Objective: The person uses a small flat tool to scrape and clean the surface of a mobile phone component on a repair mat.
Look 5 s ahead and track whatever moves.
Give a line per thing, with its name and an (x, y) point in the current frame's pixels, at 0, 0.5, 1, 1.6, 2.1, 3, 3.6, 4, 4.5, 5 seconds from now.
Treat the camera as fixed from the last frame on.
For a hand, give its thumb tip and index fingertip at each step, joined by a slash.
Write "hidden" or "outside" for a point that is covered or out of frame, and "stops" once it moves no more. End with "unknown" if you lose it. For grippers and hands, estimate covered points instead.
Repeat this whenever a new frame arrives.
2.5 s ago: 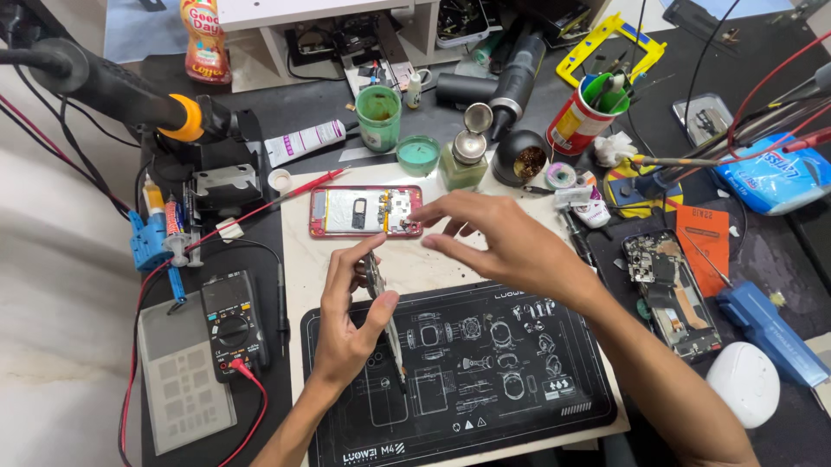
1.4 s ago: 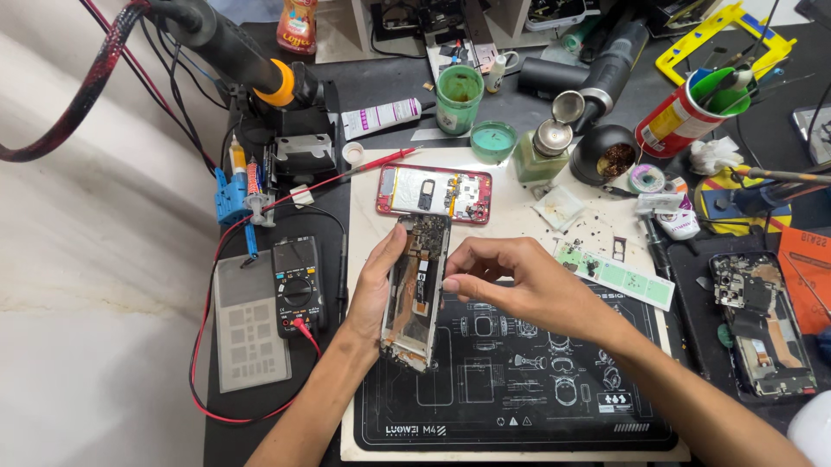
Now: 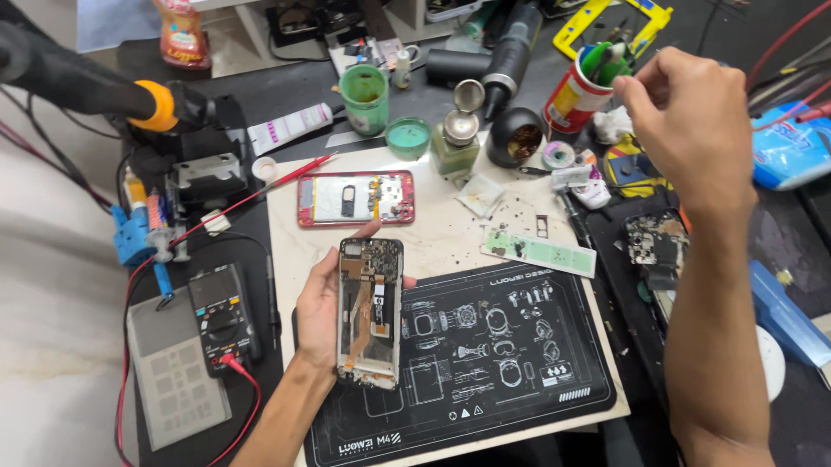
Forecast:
black phone screen and frame assembly: (370, 311) (375, 305) (411, 311) (393, 313) (394, 345) (410, 362) (410, 357) stops
flat black scraping tool: hidden hidden (676, 56) (648, 81) (450, 303) (514, 352) (503, 350) stops
left hand: (333, 250)/(378, 224) (336, 262)/(383, 219) (408, 296)/(395, 256) (382, 274)/(368, 253) (378, 274)/(368, 281) (441, 408)/(395, 305) (447, 431)/(396, 313) (449, 436)/(399, 316) (348, 342)/(348, 320) (339, 345)/(350, 321)
right hand: (624, 79)/(639, 87) (627, 67)/(635, 56) (664, 46)/(661, 43) (669, 54)/(669, 53) (452, 289)/(456, 274) (470, 358)/(463, 342) (457, 357)/(456, 344) stops

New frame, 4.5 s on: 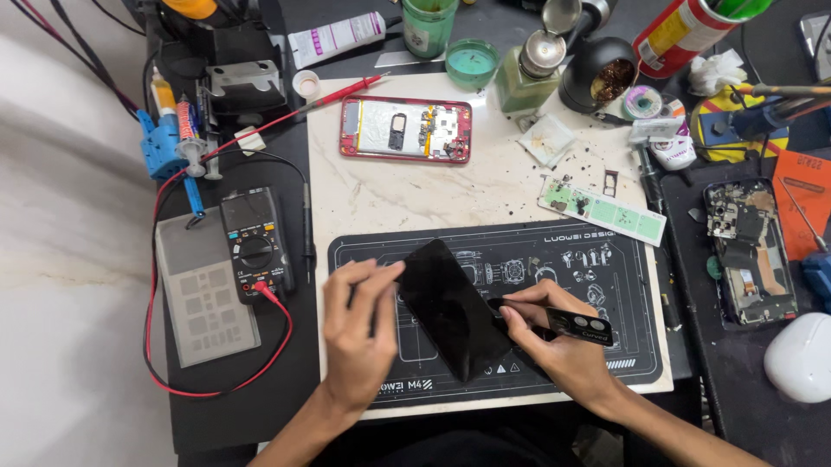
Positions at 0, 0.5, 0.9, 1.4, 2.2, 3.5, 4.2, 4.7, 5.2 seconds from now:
black phone screen and frame assembly: (453, 309) (456, 307) (458, 309) (458, 309) (454, 307) (470, 279) stops
flat black scraping tool: (561, 320) (558, 320) (557, 322) (551, 325) (519, 299) (529, 237) (532, 255) (574, 312) (507, 242)
left hand: (395, 287)/(398, 264) (384, 289)/(400, 266) (422, 296)/(423, 268) (479, 387)/(457, 267) (475, 388)/(442, 283) (501, 348)/(445, 253) (500, 346)/(446, 254) (498, 346)/(445, 256) (502, 352)/(449, 258)
right hand: (506, 315)/(508, 304) (505, 316)/(509, 307) (505, 316)/(509, 310) (504, 320)/(504, 312) (475, 286)/(481, 282) (477, 242)/(482, 234) (486, 250)/(492, 245) (525, 297)/(531, 292) (461, 232)/(465, 226)

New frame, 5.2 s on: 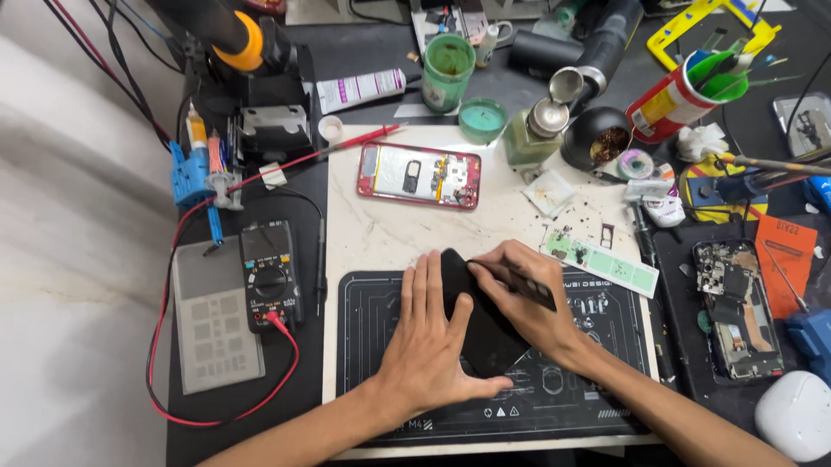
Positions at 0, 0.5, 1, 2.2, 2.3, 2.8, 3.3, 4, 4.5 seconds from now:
flat black scraping tool: (515, 282) (526, 283) (576, 347) (556, 316) (566, 334) (560, 335) (525, 292) (536, 298) (580, 345)
right hand: (472, 269)/(477, 264) (484, 274)/(487, 270) (531, 334)/(535, 328) (508, 304)/(511, 298) (521, 321)/(525, 317) (515, 317)/(518, 312) (485, 280)/(491, 273) (494, 288)/(498, 279) (533, 333)/(534, 325)

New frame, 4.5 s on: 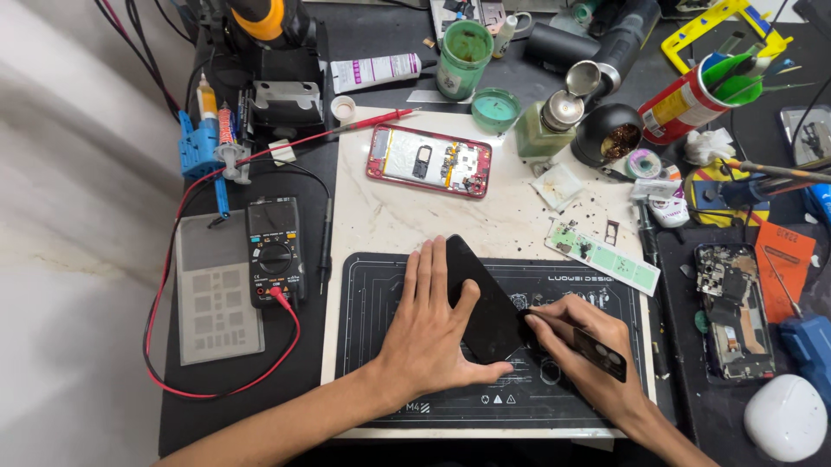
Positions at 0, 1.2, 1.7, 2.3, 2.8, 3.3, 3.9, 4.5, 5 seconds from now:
flat black scraping tool: (582, 341) (518, 259) (566, 320) (545, 306) (520, 257) (513, 263) (514, 263) (521, 257) (530, 274)
right hand: (536, 327)/(537, 319) (479, 249)/(480, 240) (520, 306)/(522, 298) (503, 287)/(507, 282) (477, 243)/(481, 240) (473, 249)/(480, 242) (473, 249)/(478, 242) (478, 246)/(482, 237) (488, 262)/(494, 256)

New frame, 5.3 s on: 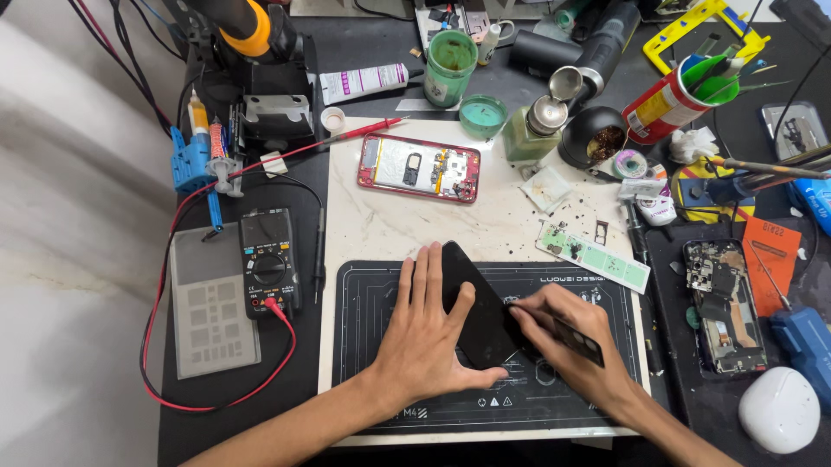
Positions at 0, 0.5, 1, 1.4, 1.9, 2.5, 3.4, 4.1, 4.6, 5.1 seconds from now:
flat black scraping tool: (561, 332) (550, 328) (501, 261) (534, 294) (572, 355) (545, 331) (571, 358) (547, 332) (532, 310) (572, 356)
right hand: (518, 317)/(521, 311) (510, 309)/(515, 301) (463, 251)/(468, 244) (491, 280)/(495, 273) (529, 338)/(531, 330) (507, 312)/(512, 305) (528, 339)/(532, 328) (507, 316)/(510, 307) (495, 297)/(501, 291) (529, 338)/(532, 330)

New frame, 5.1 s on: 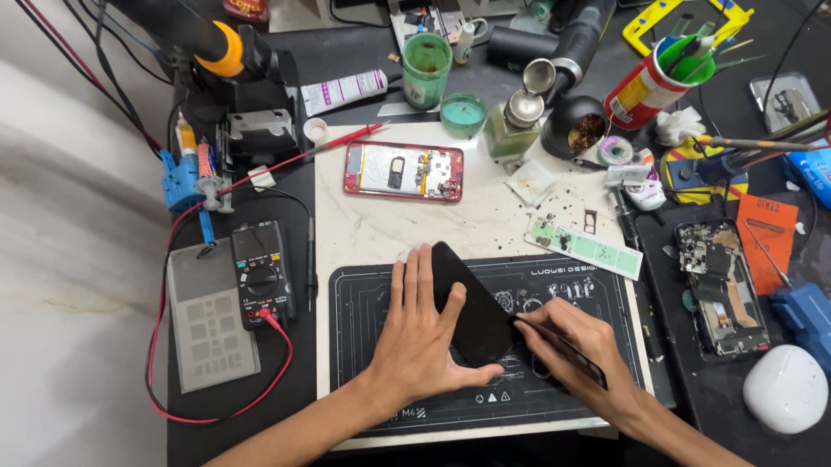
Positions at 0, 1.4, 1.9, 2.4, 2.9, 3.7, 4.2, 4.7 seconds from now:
flat black scraping tool: (565, 348) (526, 311) (496, 279) (553, 342) (528, 313) (513, 295) (567, 354) (521, 299)
right hand: (522, 333)/(524, 324) (487, 300)/(492, 292) (461, 272)/(464, 264) (511, 329)/(510, 318) (489, 299)/(492, 293) (474, 284)/(479, 278) (524, 340)/(526, 331) (479, 288)/(487, 281)

